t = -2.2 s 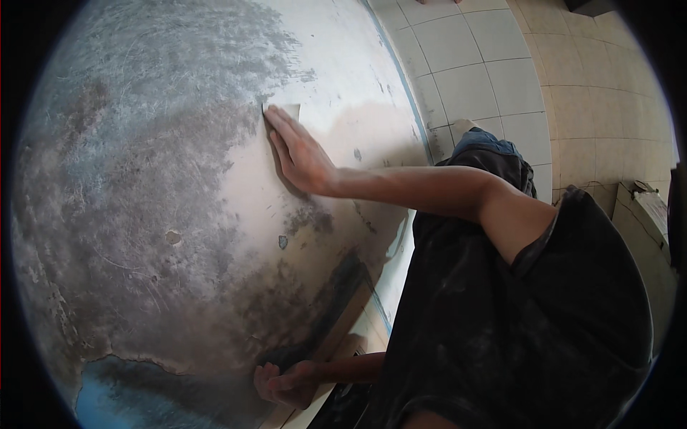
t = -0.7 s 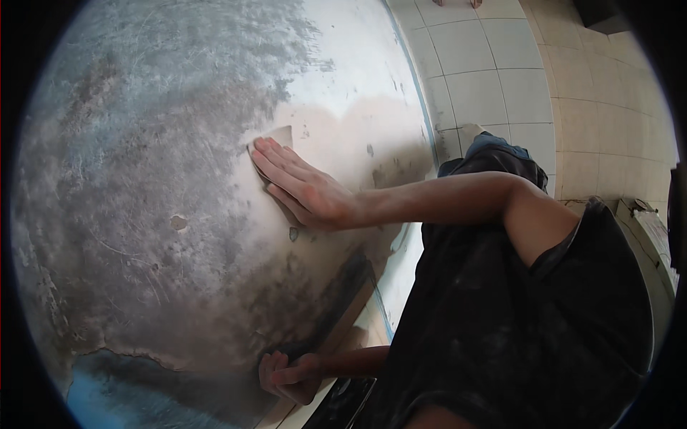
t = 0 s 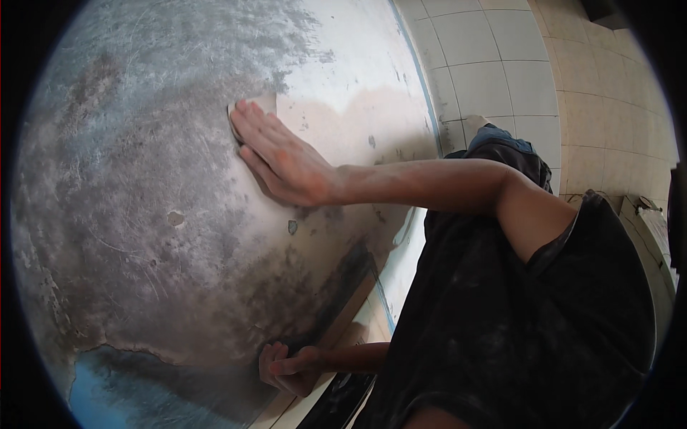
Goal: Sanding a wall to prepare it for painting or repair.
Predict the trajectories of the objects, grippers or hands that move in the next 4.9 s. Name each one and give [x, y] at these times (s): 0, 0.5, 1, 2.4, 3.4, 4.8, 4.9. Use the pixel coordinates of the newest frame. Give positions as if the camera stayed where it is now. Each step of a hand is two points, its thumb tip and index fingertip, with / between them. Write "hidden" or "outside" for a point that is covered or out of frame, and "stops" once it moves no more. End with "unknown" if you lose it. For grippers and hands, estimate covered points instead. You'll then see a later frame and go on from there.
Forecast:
piece of sandpaper: [252, 114] [254, 124] [256, 134] [261, 126] [270, 143] [263, 129] [256, 114]

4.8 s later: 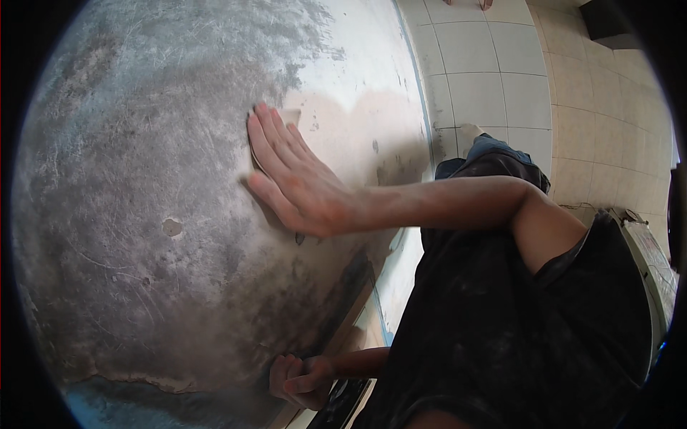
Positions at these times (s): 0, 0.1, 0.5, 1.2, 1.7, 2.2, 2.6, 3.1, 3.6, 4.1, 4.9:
piece of sandpaper: [275, 125] [269, 107] [256, 139] [266, 136] [275, 147] [286, 98] [278, 143] [279, 137] [288, 115] [277, 136] [278, 124]
right hand: [251, 176]/[257, 115] [239, 164]/[250, 102] [239, 198]/[239, 129] [261, 179]/[251, 123] [271, 198]/[255, 145] [266, 151]/[269, 100] [263, 176]/[266, 123] [271, 170]/[268, 118] [280, 160]/[274, 112] [265, 184]/[256, 131] unknown

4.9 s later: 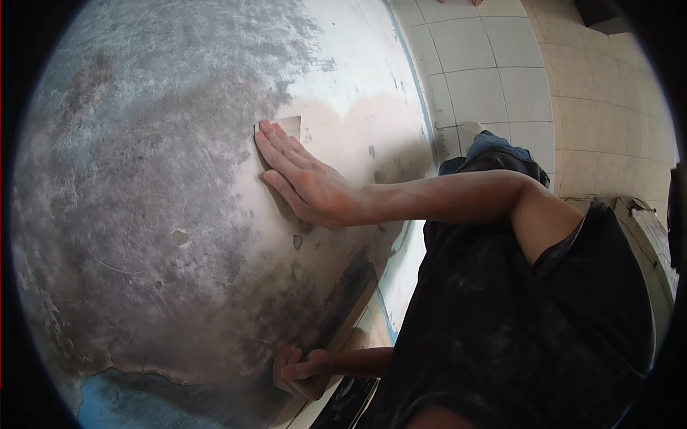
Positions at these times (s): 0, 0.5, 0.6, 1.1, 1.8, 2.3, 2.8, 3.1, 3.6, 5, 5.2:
piece of sandpaper: [273, 135] [273, 129] [270, 133] [269, 142] [260, 148] [260, 191] [258, 176] [259, 187] [254, 171] [245, 168] [240, 164]
left hand: [281, 377]/[297, 354] [281, 376]/[297, 353] [281, 376]/[297, 354] [283, 378]/[298, 355] [291, 385]/[304, 356] [310, 390]/[320, 356] [321, 386]/[331, 350] [318, 382]/[329, 347] [315, 381]/[326, 346] [316, 372]/[327, 341] [318, 374]/[328, 343]

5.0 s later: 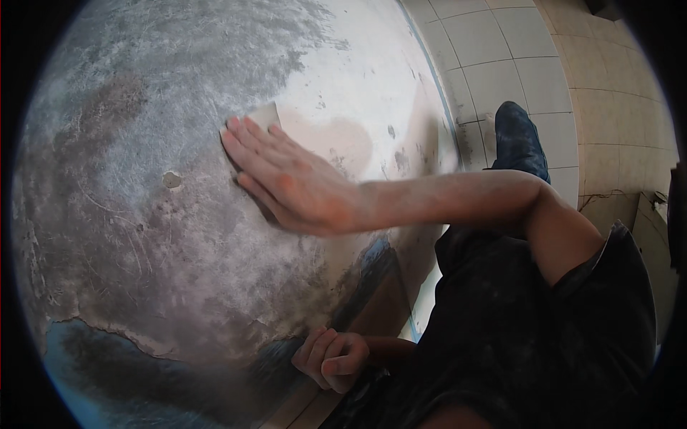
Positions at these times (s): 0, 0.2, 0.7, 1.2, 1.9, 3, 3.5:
piece of sandpaper: [250, 128] [245, 125] [269, 169] [245, 128] [259, 165] [267, 111] [269, 147]
right hand: [249, 196]/[232, 146] [244, 178]/[229, 126] [265, 222]/[243, 169] [239, 204]/[222, 149] [263, 218]/[237, 170] [263, 172]/[245, 123] [273, 192]/[251, 143]

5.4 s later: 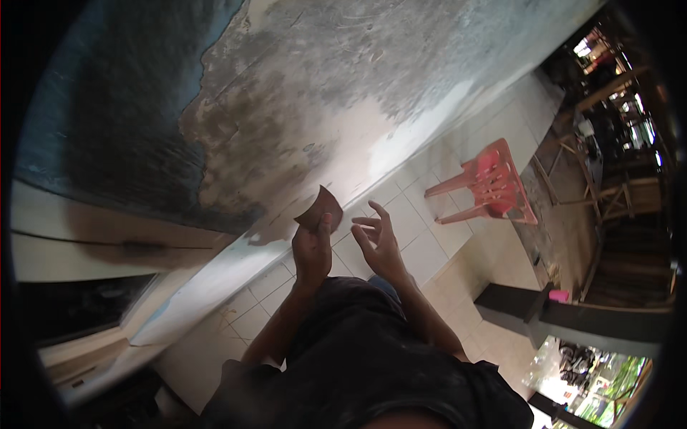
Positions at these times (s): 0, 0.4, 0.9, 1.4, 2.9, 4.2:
piece of sandpaper: [320, 211] [310, 131] [305, 107] [294, 111] [334, 113] [346, 115]
left hand: [327, 218]/[324, 203] [327, 140]/[317, 109] [328, 107]/[294, 100] [321, 103]/[279, 111] [367, 87]/[305, 113] [376, 86]/[315, 111]
right hand: [357, 227]/[366, 206] [449, 234]/[448, 215] [470, 175]/[458, 156] [492, 87]/[476, 76] [487, 13]/[458, 27] [470, 26]/[456, 27]

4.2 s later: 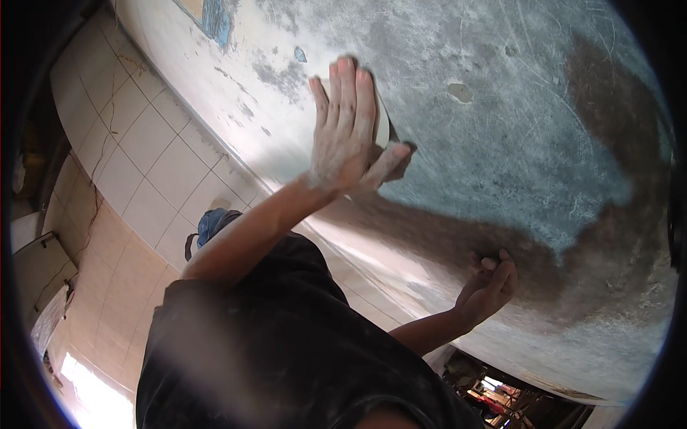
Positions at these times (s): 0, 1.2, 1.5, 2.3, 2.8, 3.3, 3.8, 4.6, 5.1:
piece of sandpaper: [357, 108] [354, 107] [357, 49] [373, 88] [352, 76] [371, 136] [370, 147] [370, 143] [356, 91]
left hand: [406, 146]/[358, 66] [377, 118]/[355, 70] [390, 103]/[366, 42] [401, 126]/[373, 66] [390, 113]/[356, 57] [397, 145]/[365, 94] [393, 160]/[370, 115] [391, 158]/[370, 111] [378, 116]/[345, 64]
right hand: [510, 266]/[501, 250] [511, 272]/[500, 251] [512, 273]/[503, 250] [513, 281]/[507, 251] stops

